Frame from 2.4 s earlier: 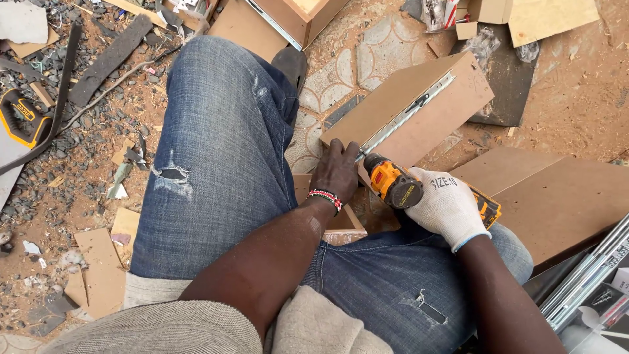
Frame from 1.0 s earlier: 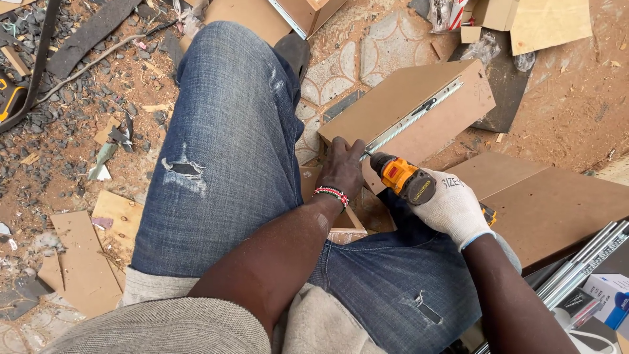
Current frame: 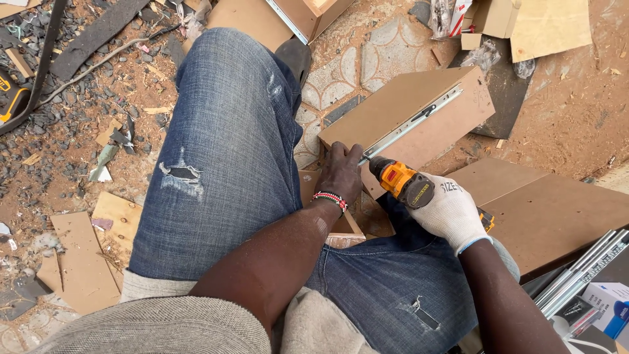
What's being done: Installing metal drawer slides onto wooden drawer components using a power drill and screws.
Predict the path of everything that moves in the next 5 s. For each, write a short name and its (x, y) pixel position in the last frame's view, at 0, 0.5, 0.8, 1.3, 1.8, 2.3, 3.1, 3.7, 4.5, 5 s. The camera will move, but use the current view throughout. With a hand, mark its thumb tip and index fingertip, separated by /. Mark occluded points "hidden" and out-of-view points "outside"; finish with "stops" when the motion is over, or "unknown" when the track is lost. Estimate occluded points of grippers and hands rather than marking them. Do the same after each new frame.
orange cordless drill: (404, 183) (403, 183) (401, 180) (401, 183) (395, 188) (506, 144) (575, 124) (583, 110) (563, 116) (567, 115)
brown wooden drawer box: (411, 124) (409, 123) (408, 121) (408, 119) (415, 122) (450, 118) (473, 95) (480, 91) (514, 85) (514, 85)
metal drawer slide rail: (412, 123) (411, 123) (411, 120) (411, 119) (413, 120) (429, 110) (424, 97) (427, 96) (432, 97) (432, 97)
left hand: (356, 167)/(356, 160) (356, 166)/(356, 160) (355, 165)/(356, 159) (356, 164)/(356, 159) (357, 164)/(355, 156) (358, 152)/(362, 127) (431, 88)/(415, 71) (431, 84)/(420, 73) (475, 57)/(481, 52) (508, 38)/(510, 39)
right hand: (412, 198)/(416, 195) (411, 197)/(415, 194) (410, 196)/(414, 192) (409, 199)/(412, 192) (410, 202)/(404, 188) (479, 156)/(493, 161) (533, 118)/(531, 123) (538, 107)/(533, 119) (526, 114)/(531, 112) (531, 119)/(535, 111)

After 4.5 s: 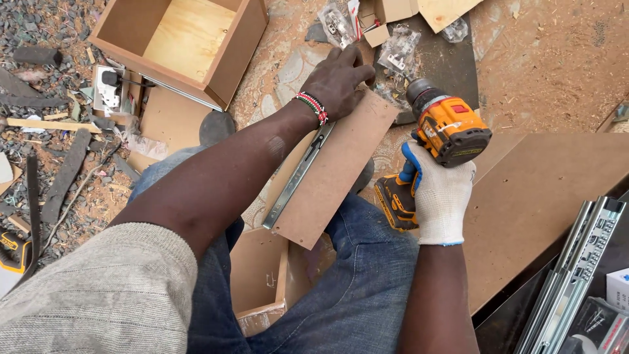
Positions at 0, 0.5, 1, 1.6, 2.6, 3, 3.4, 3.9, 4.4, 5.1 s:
orange cordless drill: (447, 131) (447, 132) (447, 138) (445, 147) (431, 142) (421, 149) (435, 150) (452, 157) (460, 162) (462, 159)
brown wooden drawer box: (326, 165) (326, 165) (326, 165) (326, 165) (326, 165) (289, 121) (282, 121) (284, 125) (287, 130) (287, 134)
metal drawer slide rail: (303, 169) (303, 169) (303, 169) (303, 169) (303, 169) (296, 143) (290, 139) (289, 143) (293, 147) (293, 150)
small screw: hidden hidden (369, 82) (363, 94) (373, 112) (363, 135) (362, 132) (363, 134) (368, 136) (369, 137)
left hand: (361, 92)/(366, 84) (371, 71)/(373, 71) (364, 79)/(368, 77) (362, 91)/(362, 89) (366, 106)/(377, 103) (356, 132)/(366, 125) (355, 132)/(365, 124) (357, 133)/(368, 126) (362, 136)/(370, 129) (362, 138)/(372, 129)
right hand: (409, 144)/(417, 136) (412, 150)/(418, 137) (415, 158)/(416, 143) (413, 167)/(415, 153) (402, 162)/(414, 160) (404, 175)/(416, 164) (415, 180)/(429, 164) (428, 186)/(444, 173) (438, 193)/(454, 180) (443, 191)/(455, 176)

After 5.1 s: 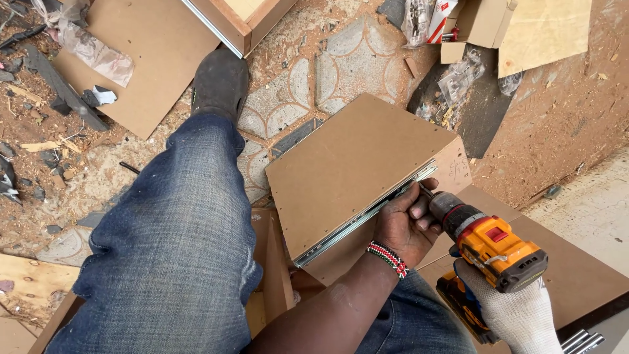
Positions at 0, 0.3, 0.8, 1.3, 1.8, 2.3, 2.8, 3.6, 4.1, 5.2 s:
orange cordless drill: (493, 251) (497, 252) (500, 252) (503, 250) (507, 248) (510, 246) stops
brown wooden drawer box: (362, 181) (361, 182) (358, 182) (356, 183) (353, 183) (349, 183) (348, 184) stops
right hand: (462, 274)/(473, 257) (463, 274)/(471, 262) (465, 276)/(468, 265) (466, 273)/(470, 265) (469, 274)/(478, 259) (472, 273)/(474, 263) (475, 272)/(481, 262) (475, 277)/(485, 260) (478, 274)/(485, 262) (477, 275)/(488, 264)

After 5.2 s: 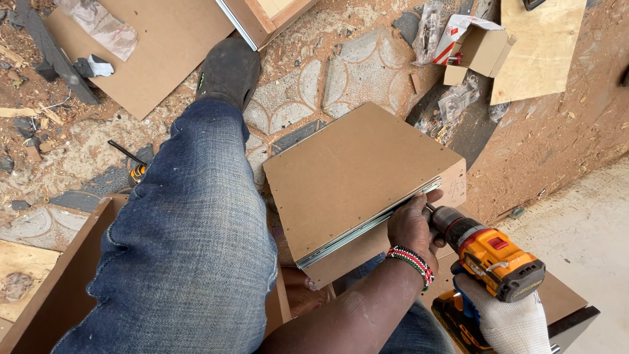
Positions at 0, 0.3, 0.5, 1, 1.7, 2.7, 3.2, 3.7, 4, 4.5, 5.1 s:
orange cordless drill: (493, 259) (493, 258) (493, 259) (493, 259) (488, 255) (483, 251) (481, 246) (476, 220) (473, 215) (468, 210) (465, 207)
metal drawer slide rail: (369, 222) (369, 222) (368, 222) (368, 222) (368, 221) (365, 219) (364, 218) (366, 199) (410, 164) stops
small screw: (427, 205) (427, 203) (427, 204) (427, 204) (426, 203) (422, 200) (418, 194) (420, 183) stops
left hand: (417, 196)/(436, 192) (417, 196)/(435, 191) (417, 196)/(435, 191) (417, 196)/(434, 191) (416, 195)/(431, 191) (411, 193)/(430, 188) (417, 206)/(436, 192) (410, 193)/(411, 160) (404, 176)/(404, 145) stops
right hand: (459, 282)/(468, 272) (461, 282)/(468, 274) (459, 282)/(469, 272) (459, 281)/(468, 270) (457, 279)/(466, 269) (453, 276)/(467, 259) (452, 271)/(464, 256) (452, 248)/(454, 237) (452, 244)/(452, 235) (451, 242)/(450, 233) (444, 235)/(447, 229)

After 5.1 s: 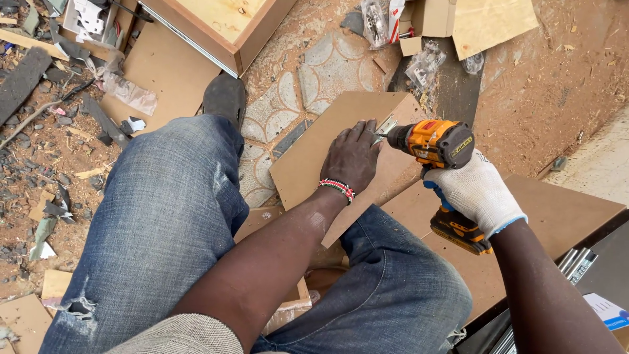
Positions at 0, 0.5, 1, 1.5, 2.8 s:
orange cordless drill: (437, 146) (431, 146) (427, 143) (427, 144) (550, 299)
brown wooden drawer box: (344, 160) (343, 159) (340, 156) (339, 155) (355, 152)
metal drawer slide rail: (385, 129) (384, 127) (382, 125) (383, 127) (365, 127)
left hand: (379, 141)/(373, 119) (378, 141)/(372, 119) (377, 140)/(371, 117) (375, 144)/(370, 118) (356, 144)/(338, 127)
right hand: (425, 177)/(435, 175) (424, 177)/(432, 172) (423, 173)/(430, 168) (428, 176)/(432, 165) (513, 276)/(542, 279)

